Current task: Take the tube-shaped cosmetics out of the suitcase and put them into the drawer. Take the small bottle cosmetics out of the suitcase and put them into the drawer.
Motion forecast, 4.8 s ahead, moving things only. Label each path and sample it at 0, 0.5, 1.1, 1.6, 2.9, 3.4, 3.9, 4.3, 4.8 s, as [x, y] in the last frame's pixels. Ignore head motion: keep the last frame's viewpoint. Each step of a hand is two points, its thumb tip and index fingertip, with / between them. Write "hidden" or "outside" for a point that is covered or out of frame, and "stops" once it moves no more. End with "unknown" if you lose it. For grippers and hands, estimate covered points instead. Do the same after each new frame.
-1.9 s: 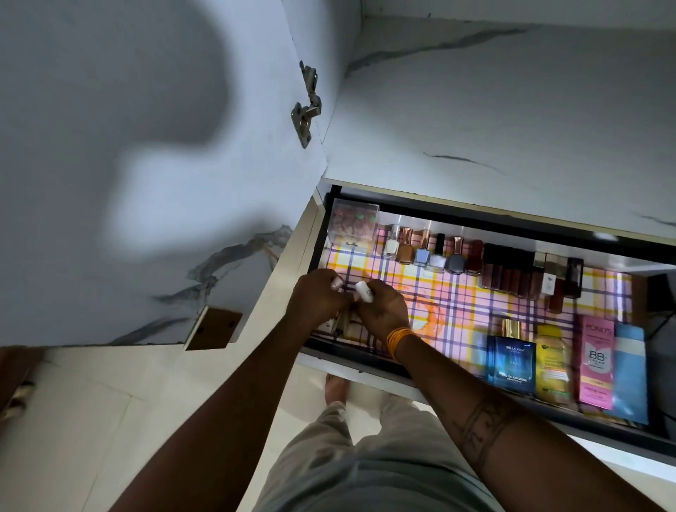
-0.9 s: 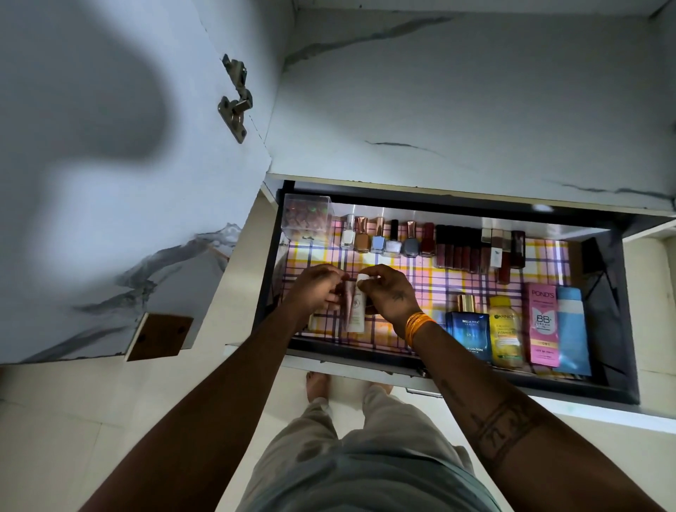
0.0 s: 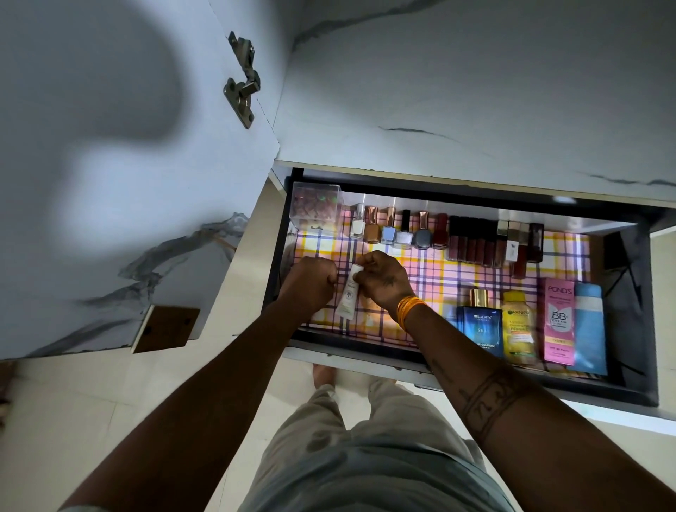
left hand: [334, 280]/[334, 282] [335, 282]/[329, 283] [320, 271]/[320, 269] [253, 292]/[265, 291] unknown
right hand: [355, 277]/[356, 267] [348, 282]/[353, 273] [357, 276]/[348, 270] [306, 268]/[304, 279] outside outside outside outside outside

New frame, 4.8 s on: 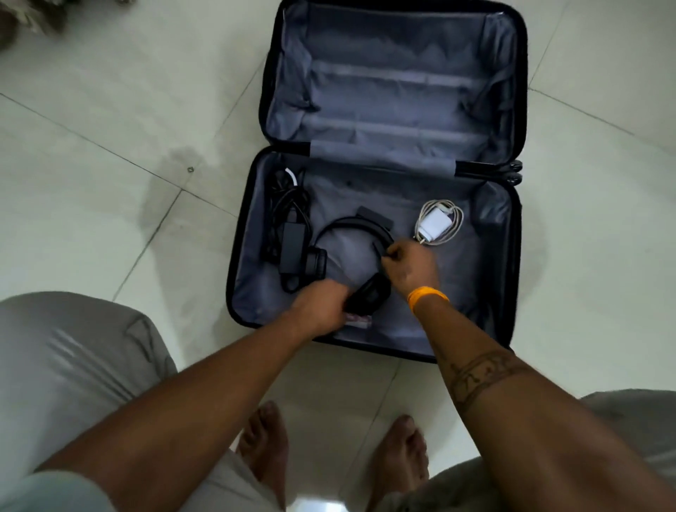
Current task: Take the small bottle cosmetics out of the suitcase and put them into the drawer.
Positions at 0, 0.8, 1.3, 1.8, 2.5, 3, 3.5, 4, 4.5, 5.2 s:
small clear bottle with pink cap: [357, 320] [349, 253] [337, 229] [327, 212] hidden hidden hidden hidden hidden hidden
black rectangular lipstick: [374, 219] [374, 219] [364, 218] [359, 204] hidden hidden hidden hidden hidden hidden
left hand: [342, 314]/[337, 311] [354, 258]/[341, 247] [339, 229]/[334, 220] [330, 204]/[332, 201] unknown
right hand: [384, 260]/[388, 258] [387, 224]/[395, 211] [373, 233]/[385, 216] [358, 220]/[367, 222] unknown

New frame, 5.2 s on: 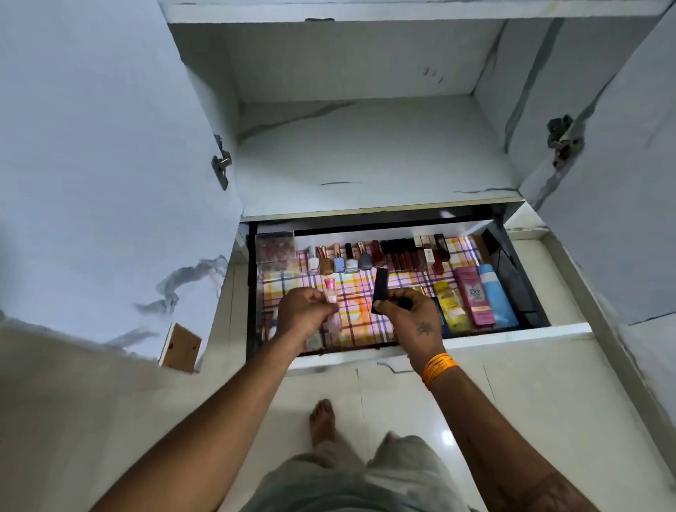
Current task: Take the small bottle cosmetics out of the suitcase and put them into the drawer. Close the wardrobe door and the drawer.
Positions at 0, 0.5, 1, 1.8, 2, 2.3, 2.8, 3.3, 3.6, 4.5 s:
black rectangular lipstick: [380, 288] [367, 269] [396, 266] [457, 251] [448, 245] [446, 244] [450, 245] [443, 248] stops
small black cosmetic bottle: [404, 303] [388, 269] [424, 265] [477, 236] [479, 234] [482, 230] [475, 236] [467, 243] [463, 246] [463, 246]
left marble-patterned wardrobe door: [111, 179] [111, 179] [111, 179] [111, 179] [111, 179] [111, 179] [111, 179] [111, 179] [111, 179] outside
left hand: [336, 306]/[331, 307] [340, 319]/[335, 315] [400, 281]/[395, 257] [470, 251]/[468, 248] [459, 255]/[456, 248] [457, 255]/[453, 243] [455, 252]/[454, 238] [457, 240]/[454, 237] [451, 209]/[449, 201] unknown
right hand: [375, 303]/[380, 301] [366, 277]/[368, 275] [402, 269]/[404, 269] [464, 240]/[466, 253] [463, 245]/[468, 250] [465, 231]/[470, 240] [467, 242]/[466, 247] [471, 220]/[466, 221] [476, 195]/[468, 202] [462, 111]/[406, 176]

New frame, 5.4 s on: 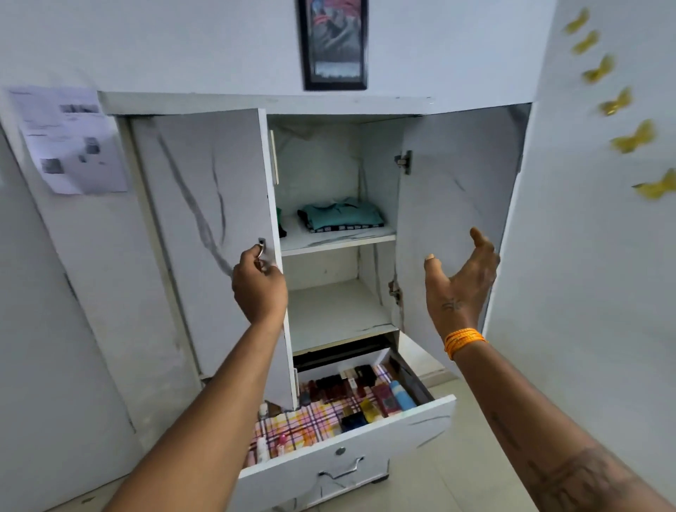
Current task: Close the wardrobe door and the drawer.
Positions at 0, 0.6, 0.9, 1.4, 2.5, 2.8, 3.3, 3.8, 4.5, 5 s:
left marble-patterned wardrobe door: [211, 253] [225, 236] [218, 242] [228, 244] [226, 285] stops
right marble-patterned wardrobe door: [459, 232] [457, 231] [424, 241] [368, 229] [355, 262] stops
white drawer with plaid liner: [333, 422] [333, 422] [333, 422] [333, 422] [333, 422] [333, 422] [327, 408] [320, 383] [316, 373] [314, 370]
left hand: [266, 266]/[261, 246] [292, 249]/[290, 230] [291, 248]/[287, 231] [295, 243]/[294, 235] [306, 320]/[307, 313] [306, 423]/[307, 415] [307, 450]/[305, 440] [296, 403]/[293, 397] [291, 387]/[283, 386] [298, 365]/[264, 378]
right hand: [437, 256]/[476, 233] [478, 243]/[499, 228] [426, 248]/[437, 231] [342, 240]/[339, 233] [338, 321]/[337, 318] [367, 418]/[365, 410] [375, 428]/[372, 419] [360, 386]/[354, 383] [348, 371]/[366, 371] [342, 354]/[362, 357]

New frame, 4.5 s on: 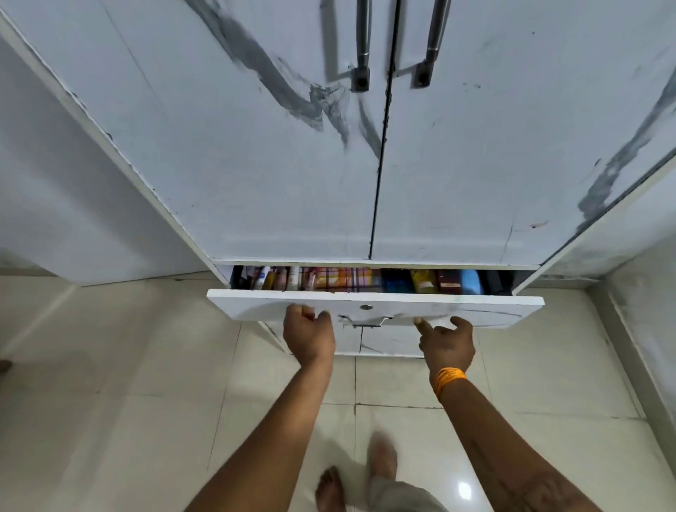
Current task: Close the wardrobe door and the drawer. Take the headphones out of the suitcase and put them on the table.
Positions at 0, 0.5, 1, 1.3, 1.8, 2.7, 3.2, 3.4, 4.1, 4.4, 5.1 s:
white drawer with plaid liner: [370, 293] [368, 285] [371, 278] [363, 286] [363, 286] hidden hidden hidden hidden hidden hidden
left hand: [325, 314]/[313, 313] [345, 281]/[295, 282] [343, 270]/[296, 272] [307, 290]/[293, 282] outside unknown
right hand: [417, 316]/[446, 318] [416, 283]/[446, 288] [407, 273]/[439, 277] [350, 281]/[358, 279] outside unknown

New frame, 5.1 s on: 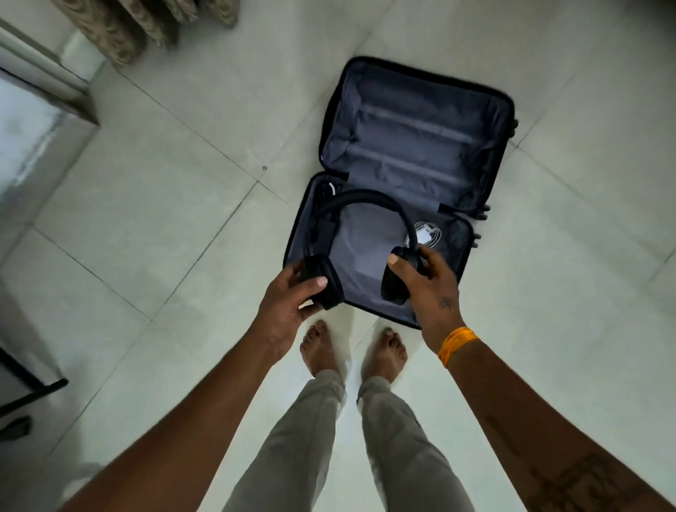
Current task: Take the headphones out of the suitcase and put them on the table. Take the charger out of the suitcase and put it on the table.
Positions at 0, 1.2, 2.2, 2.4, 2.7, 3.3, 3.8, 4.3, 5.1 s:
black headphones: [364, 248] hidden hidden hidden outside outside outside outside hidden

